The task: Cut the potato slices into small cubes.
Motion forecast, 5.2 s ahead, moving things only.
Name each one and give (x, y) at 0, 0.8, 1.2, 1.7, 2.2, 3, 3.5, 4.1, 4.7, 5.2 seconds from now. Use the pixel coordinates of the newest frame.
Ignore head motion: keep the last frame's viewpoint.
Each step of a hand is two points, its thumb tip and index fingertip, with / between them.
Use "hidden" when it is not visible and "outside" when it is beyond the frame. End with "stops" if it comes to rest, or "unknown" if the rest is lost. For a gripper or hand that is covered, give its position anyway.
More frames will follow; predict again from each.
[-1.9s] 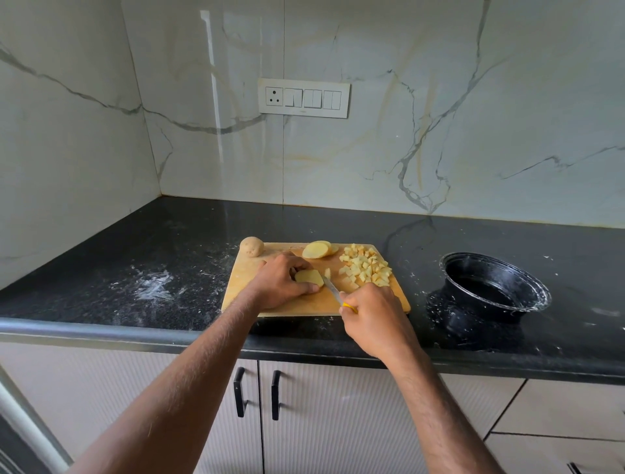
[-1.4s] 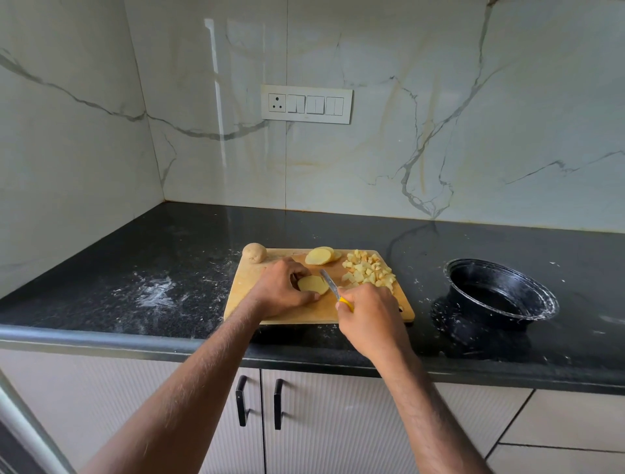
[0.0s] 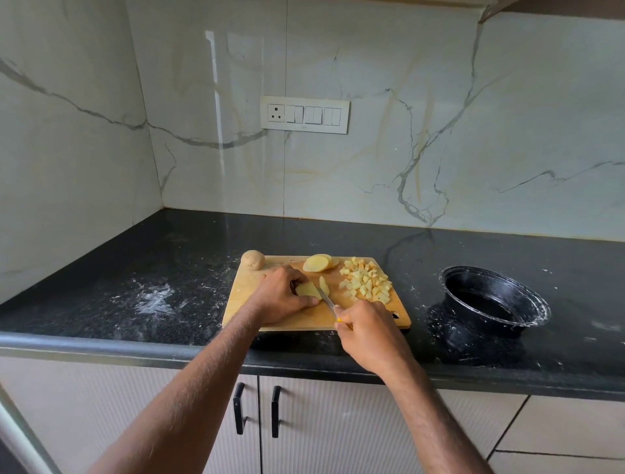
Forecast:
small knife with yellow handle: (332, 308) (325, 300) (319, 299) (311, 287) (322, 302) (353, 297) (343, 298) (328, 290) (345, 294) (329, 296)
round potato slice: (308, 291) (308, 291) (305, 289) (303, 290) (299, 285) (323, 289) (320, 289) (317, 289) stops
left hand: (318, 298)/(308, 277) (313, 299)/(304, 283) (315, 298)/(302, 281) (311, 298)/(303, 288) (304, 292)/(299, 274) (324, 294)/(335, 282) (322, 288)/(314, 276) (320, 289)/(316, 280) (319, 288)/(312, 275) (319, 288)/(311, 282)
right hand: (336, 317)/(335, 307) (327, 304)/(327, 299) (320, 306)/(321, 289) (315, 298)/(316, 293) (325, 311)/(331, 323) (353, 304)/(356, 298) (344, 306)/(345, 289) (335, 300)/(332, 295) (349, 304)/(348, 310) (331, 306)/(331, 304)

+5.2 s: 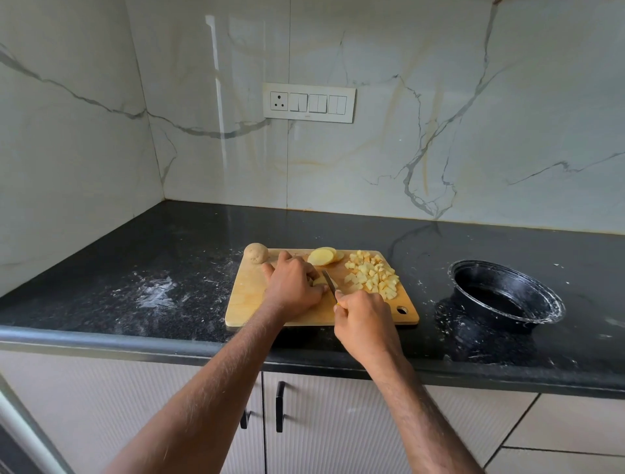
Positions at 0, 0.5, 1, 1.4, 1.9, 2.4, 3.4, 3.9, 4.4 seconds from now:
small knife with yellow handle: (334, 291) (327, 284) (342, 288) (331, 291) (329, 287) (342, 287) (324, 285) (342, 288) (351, 290)
left hand: (324, 282)/(315, 276) (321, 283)/(318, 274) (320, 282)/(312, 282) (320, 283)/(315, 277) (321, 283)/(321, 278) (318, 284)/(315, 271) (316, 284)/(319, 287) (316, 283)/(315, 266) (315, 292)/(304, 276)
right hand: (337, 301)/(337, 299) (333, 294)/(332, 292) (345, 299)/(346, 291) (334, 300)/(335, 297) (336, 296)/(332, 295) (345, 298)/(345, 298) (329, 296)/(329, 292) (345, 298)/(344, 288) (355, 294)/(354, 283)

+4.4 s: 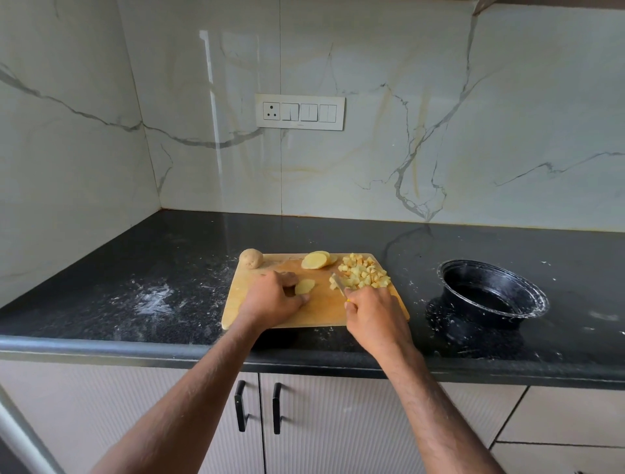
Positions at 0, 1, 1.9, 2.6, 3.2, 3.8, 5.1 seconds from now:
small knife with yellow handle: (344, 291) (328, 297) (318, 296) (314, 288) (325, 304) (317, 295) (343, 301)
left hand: (309, 295)/(298, 280) (312, 296)/(299, 299) (317, 297)/(305, 279) (313, 298)/(306, 284) (315, 295)/(304, 279) (307, 296)/(302, 286) (312, 294)/(303, 285)
right hand: (348, 295)/(346, 284) (328, 303)/(329, 289) (321, 304)/(319, 286) (316, 298)/(315, 292) (332, 318)/(330, 312) (321, 304)/(320, 288) (350, 311)/(354, 310)

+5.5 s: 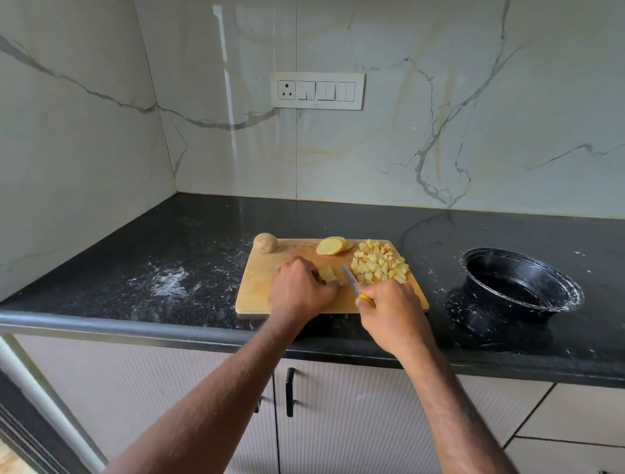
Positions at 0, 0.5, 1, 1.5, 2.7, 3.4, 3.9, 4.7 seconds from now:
small knife with yellow handle: (356, 287) (357, 289) (344, 282) (336, 278) (335, 277) (335, 283) (330, 276) (336, 283)
left hand: (345, 277)/(317, 289) (324, 282)/(324, 270) (331, 277)/(325, 267) (327, 274)/(322, 271) (323, 275)/(318, 275) (322, 272)/(322, 273) (314, 278)/(313, 282) (319, 273)/(319, 273)
right hand: (360, 292)/(359, 282) (359, 294)/(359, 291) (344, 290)/(344, 277) (337, 287)/(336, 273) (336, 286)/(336, 274) (342, 295)/(338, 289) (332, 286)/(332, 284) (340, 295)/(338, 289)

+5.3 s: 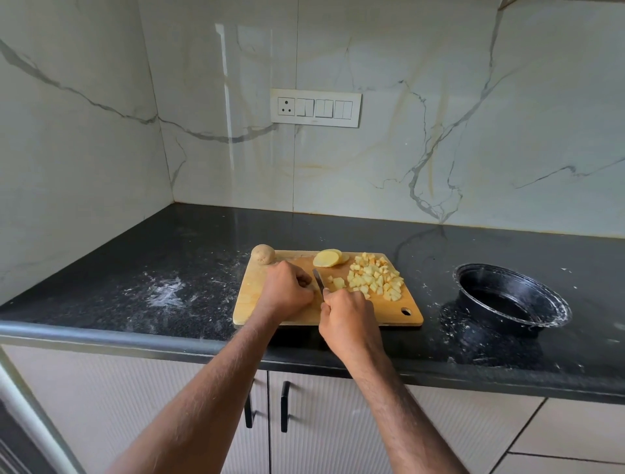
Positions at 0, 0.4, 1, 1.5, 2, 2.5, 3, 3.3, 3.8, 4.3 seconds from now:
small knife with yellow handle: (321, 287) (320, 294) (317, 292) (358, 289) (343, 297) (359, 276) (361, 273) (360, 273) (358, 275) (355, 277)
round potato slice: (325, 259) (325, 259) (325, 259) (325, 259) (325, 259) (325, 259) (325, 258) (325, 260) (315, 285) (311, 285)
left hand: (305, 291)/(306, 295) (308, 285)/(313, 283) (289, 270)/(298, 265) (301, 283)/(310, 283) (304, 281)/(310, 269) (313, 274)/(312, 262) (324, 267)/(330, 247) (328, 267)/(327, 250) (299, 285)/(315, 282) (317, 294)/(308, 275)
right hand: (324, 298)/(322, 292) (324, 306)/(321, 302) (320, 304)/(319, 298) (365, 295)/(368, 314) (345, 303)/(354, 326) (358, 284)/(360, 271) (361, 283)/(362, 270) (360, 283)/(363, 269) (358, 285)/(359, 272) (356, 289)/(359, 273)

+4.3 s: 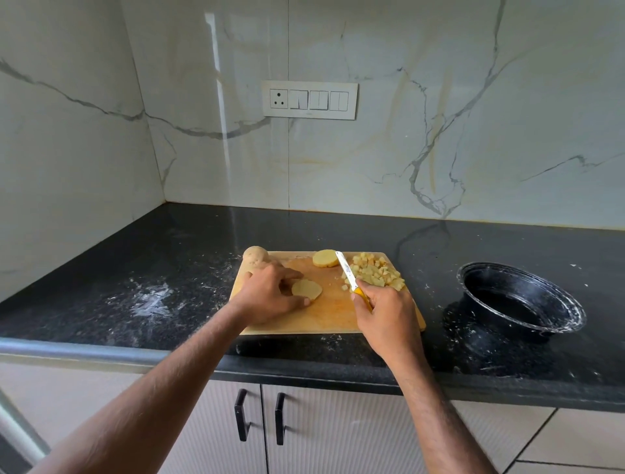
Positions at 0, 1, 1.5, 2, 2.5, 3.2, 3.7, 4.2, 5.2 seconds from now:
small knife with yellow handle: (353, 281) (326, 295) (319, 287) (330, 304) (332, 296) (312, 288) (326, 306) (323, 298) (306, 292)
right hand: (354, 293)/(357, 276) (330, 301)/(329, 285) (325, 296)/(325, 287) (336, 316)/(336, 305) (333, 304)/(336, 288) (318, 299)/(318, 296) (334, 319)/(333, 310) (330, 310)/(333, 327) (313, 309)/(310, 303)

